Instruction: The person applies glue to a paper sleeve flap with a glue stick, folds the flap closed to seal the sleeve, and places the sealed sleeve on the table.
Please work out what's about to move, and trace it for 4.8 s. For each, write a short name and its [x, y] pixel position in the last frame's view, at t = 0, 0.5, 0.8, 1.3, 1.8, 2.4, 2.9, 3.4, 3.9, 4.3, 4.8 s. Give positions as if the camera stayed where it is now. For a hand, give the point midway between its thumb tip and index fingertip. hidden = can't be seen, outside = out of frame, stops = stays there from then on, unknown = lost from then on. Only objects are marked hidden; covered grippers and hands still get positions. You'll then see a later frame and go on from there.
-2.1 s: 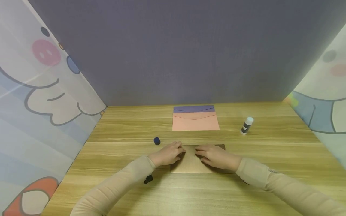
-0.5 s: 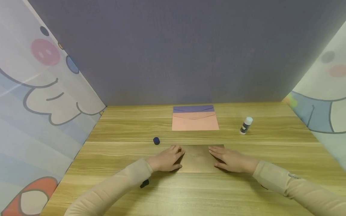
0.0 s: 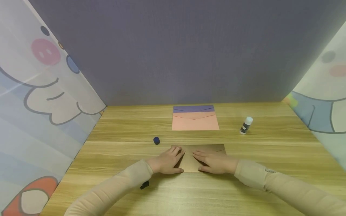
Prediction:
brown paper envelope: [198, 158] [198, 158] [198, 158] [198, 158] [198, 158] [198, 158] [201, 157] [200, 149] [199, 138] [197, 131] [196, 129]
left hand: [184, 163] [185, 164] [184, 164] [183, 164] [175, 153] [170, 155] [172, 156] [172, 151] [172, 138] [170, 132] [170, 129]
right hand: [197, 165] [193, 163] [200, 163] [213, 158] [227, 148] [233, 153] [232, 155] [231, 150] [227, 137] [223, 130] [221, 129]

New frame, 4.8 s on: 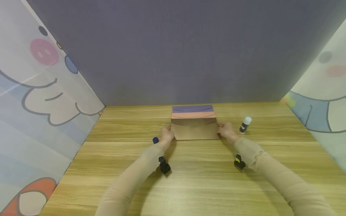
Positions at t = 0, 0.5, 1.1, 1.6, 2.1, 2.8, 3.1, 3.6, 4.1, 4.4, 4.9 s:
blue and white glue stick: [245, 125] [245, 125] [245, 125] [245, 125] [245, 125] [245, 126] [245, 126] [243, 126] [230, 127] [222, 129] [209, 134]
left hand: [169, 130] [173, 129] [173, 131] [176, 132] [179, 140] [178, 143] [179, 146] [182, 152] [188, 153] [191, 151] [197, 146]
right hand: [220, 129] [220, 128] [219, 129] [227, 127] [246, 121] [251, 123] [248, 125] [247, 125] [233, 126] [225, 128] [213, 133]

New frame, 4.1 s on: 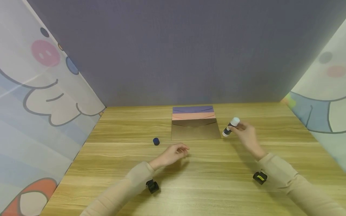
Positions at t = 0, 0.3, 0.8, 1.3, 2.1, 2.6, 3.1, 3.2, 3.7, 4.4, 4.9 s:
blue and white glue stick: [230, 127] [222, 130] [209, 134] [205, 137] stops
left hand: [188, 154] [192, 151] [197, 146] [199, 148] [198, 151] stops
right hand: [234, 126] [225, 129] [214, 134] [209, 136] [209, 136] [208, 136] stops

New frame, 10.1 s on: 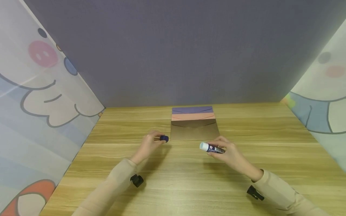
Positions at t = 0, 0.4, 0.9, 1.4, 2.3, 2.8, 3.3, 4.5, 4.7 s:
blue and white glue stick: [212, 148] [210, 149] [208, 150] [206, 151] [206, 154] stops
dark blue glue stick cap: [164, 139] [174, 140] [183, 145] [190, 150] [192, 153] [194, 154] stops
left hand: [163, 140] [173, 142] [182, 147] [188, 152] [191, 157] [192, 157] [194, 157] stops
right hand: [209, 151] [207, 151] [204, 154] [203, 154] [203, 157] stops

